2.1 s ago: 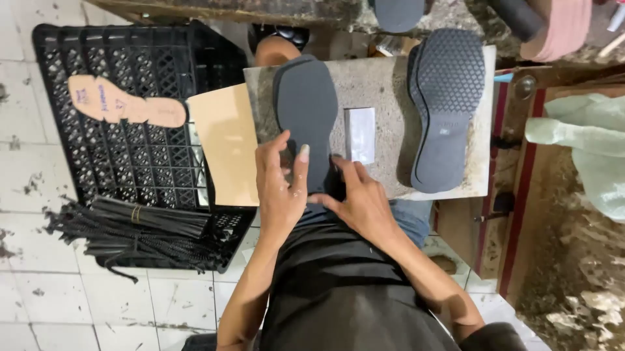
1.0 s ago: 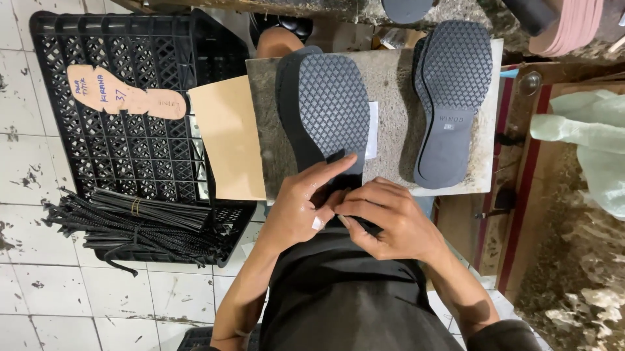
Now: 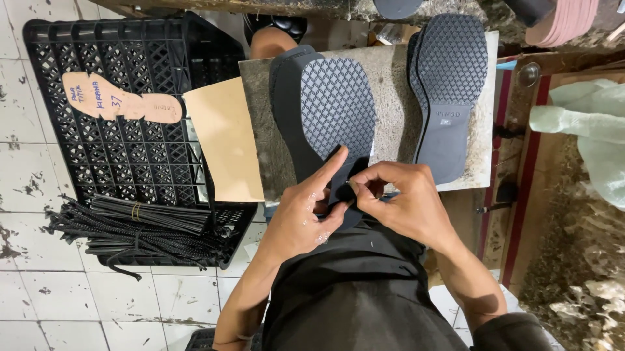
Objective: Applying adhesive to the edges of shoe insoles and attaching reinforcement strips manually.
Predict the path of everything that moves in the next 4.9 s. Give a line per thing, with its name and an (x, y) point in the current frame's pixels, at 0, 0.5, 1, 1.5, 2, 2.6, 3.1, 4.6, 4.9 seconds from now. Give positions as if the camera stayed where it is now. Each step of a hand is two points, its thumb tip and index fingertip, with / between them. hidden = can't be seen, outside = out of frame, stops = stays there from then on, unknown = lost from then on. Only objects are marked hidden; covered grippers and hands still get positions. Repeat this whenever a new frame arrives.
dark grey rubber sole: (341, 144) (345, 144) (338, 145) (444, 97) stops
dark grey rubber sole: (291, 119) (291, 119) (291, 119) (291, 119) (312, 122) (326, 131) (341, 134) stops
left hand: (343, 202)/(346, 140) (346, 205)/(349, 146) (347, 205)/(336, 144) (327, 163)/(310, 132) (306, 156)/(294, 133) (335, 181)/(343, 145) (339, 195)/(348, 149) (347, 193)/(342, 146) (346, 193)/(343, 146)
right hand: (357, 184)/(353, 186) (357, 182)/(353, 185) (370, 179)/(380, 155) (454, 131)/(496, 103) (330, 175)/(341, 157) (334, 196)/(327, 188) (335, 199)/(329, 188) (361, 180)/(359, 178) (362, 179)/(359, 179)

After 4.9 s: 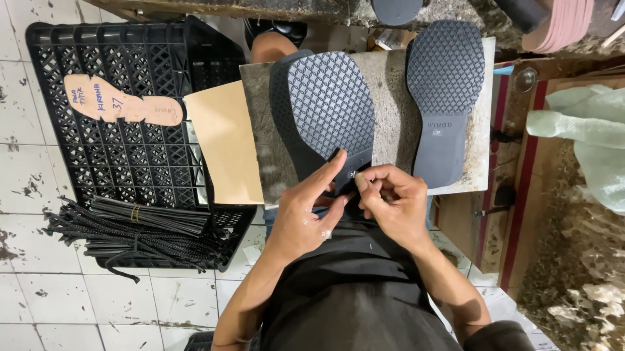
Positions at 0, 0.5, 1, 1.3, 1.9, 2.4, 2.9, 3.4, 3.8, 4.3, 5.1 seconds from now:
dark grey rubber sole: (340, 138) (340, 139) (348, 140) (433, 114) (444, 104) stops
dark grey rubber sole: (287, 125) (287, 125) (287, 125) (287, 125) (307, 128) (313, 137) (346, 136) (354, 141) (337, 137) (346, 137) (347, 137)
left hand: (346, 195)/(343, 148) (346, 195)/(347, 153) (352, 201)/(348, 153) (335, 176)/(334, 146) (307, 153)/(293, 133) (329, 184)/(317, 139) (345, 199)/(352, 155) (347, 203)/(360, 157) (345, 202)/(336, 141) (350, 205)/(351, 145) (352, 207)/(345, 143)
right hand: (361, 181)/(358, 181) (360, 177)/(358, 179) (359, 179)/(387, 145) (443, 145)/(468, 122) (353, 167)/(367, 146) (343, 186)/(347, 164) (333, 205)/(327, 199) (338, 209)/(343, 214) (358, 188)/(357, 198) (359, 186)/(359, 196) (358, 179)/(374, 169)

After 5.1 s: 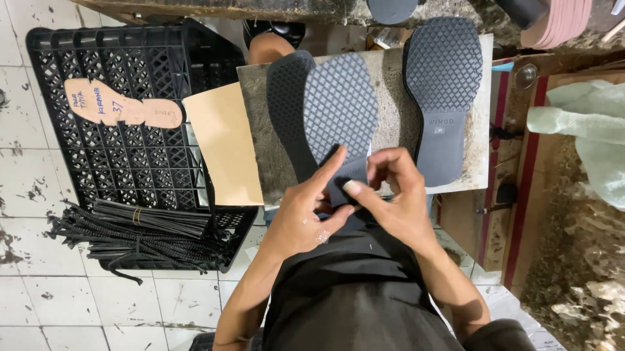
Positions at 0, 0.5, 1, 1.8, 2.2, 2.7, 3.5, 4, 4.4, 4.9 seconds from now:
dark grey rubber sole: (343, 138) (395, 31) (393, 23) (389, 11) stops
dark grey rubber sole: (291, 121) (291, 121) (291, 121) (302, 142) (328, 142) (343, 152) (336, 157) (345, 160) stops
left hand: (349, 208)/(342, 144) (332, 173)/(317, 142) (321, 175)/(308, 146) (333, 196)/(331, 157) (336, 204)/(353, 150) (339, 211)/(357, 156) (343, 209)/(348, 148) (345, 210)/(348, 151) (339, 207)/(346, 150) (337, 203)/(347, 149)
right hand: (356, 180)/(371, 169) (413, 11)/outside unknown

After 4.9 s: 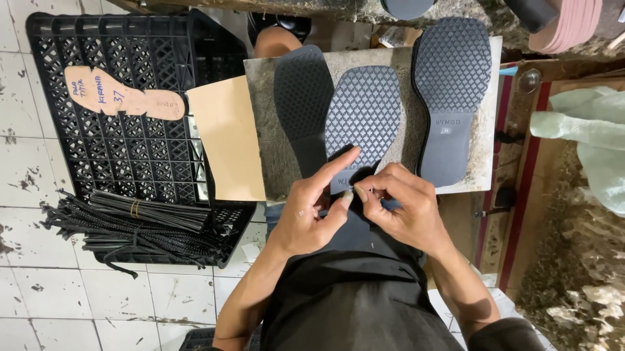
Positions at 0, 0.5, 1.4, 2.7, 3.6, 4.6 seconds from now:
dark grey rubber sole: (357, 154) (361, 154) (366, 157) (352, 140) outside outside
dark grey rubber sole: (305, 117) (305, 117) (305, 117) (305, 117) (305, 117) (328, 127)
left hand: (347, 199)/(361, 144) (345, 198)/(360, 151) (350, 199)/(367, 155) (346, 172)/(350, 131) (341, 169)/(307, 132) (334, 192)/(320, 140)
right hand: (361, 188)/(357, 192) (359, 189)/(355, 192) (357, 194)/(355, 193) (359, 198)/(394, 150) (376, 15)/outside (372, 186)/(377, 172)

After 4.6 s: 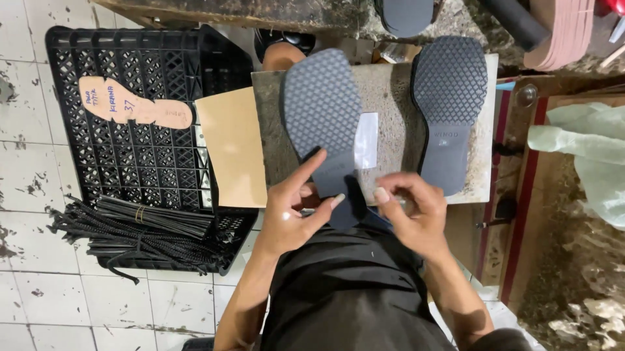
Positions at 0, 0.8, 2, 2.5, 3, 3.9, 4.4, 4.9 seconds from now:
dark grey rubber sole: (329, 139) (367, 160) (356, 156) (403, 67) (406, 50) (410, 25) stops
dark grey rubber sole: hidden (309, 129) (309, 129) (309, 129) (309, 129) (324, 144) (341, 130) (342, 133)
left hand: (335, 201)/(321, 151) (347, 218)/(361, 166) (346, 217)/(346, 162) (335, 191)/(323, 147) (314, 172)/(305, 143) (330, 185)/(339, 156) (346, 190)/(352, 152) (340, 193)/(342, 146)
right hand: (371, 195)/(376, 182) (368, 204)/(364, 208) (364, 193)/(382, 178) (420, 82)/(428, 60) unknown

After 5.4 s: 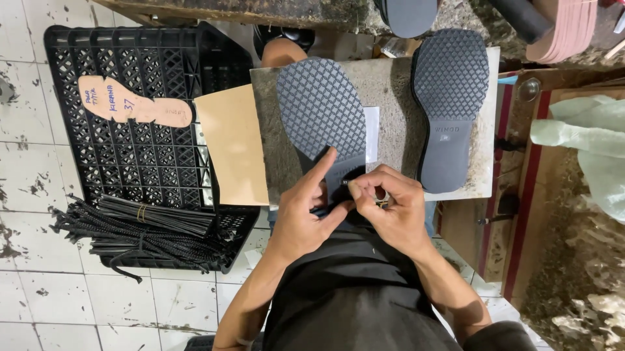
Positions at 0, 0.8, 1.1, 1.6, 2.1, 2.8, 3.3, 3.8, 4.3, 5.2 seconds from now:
dark grey rubber sole: (332, 148) (336, 146) (336, 147) (455, 109) (448, 107) (453, 110) stops
small white sticker sheet: (371, 135) (371, 135) (371, 135) (371, 135) (371, 135) (360, 133) (345, 166) (351, 207) (357, 205) (360, 207)
left hand: (348, 203)/(329, 148) (354, 202)/(343, 155) (356, 205)/(338, 151) (338, 168)/(323, 135) (347, 165)/(320, 128) (320, 164)/(309, 141) (349, 187)/(342, 172) (349, 210)/(346, 193) (360, 209)/(364, 188) (360, 205)/(363, 179)
right hand: (354, 185)/(353, 193) (355, 181)/(357, 191) (363, 181)/(381, 173) (424, 143)/(484, 108) (424, 143)/(457, 109) (357, 154)/(368, 131) (375, 186)/(390, 152) (368, 202)/(373, 184) (360, 195)/(363, 195) (361, 196)/(366, 189)

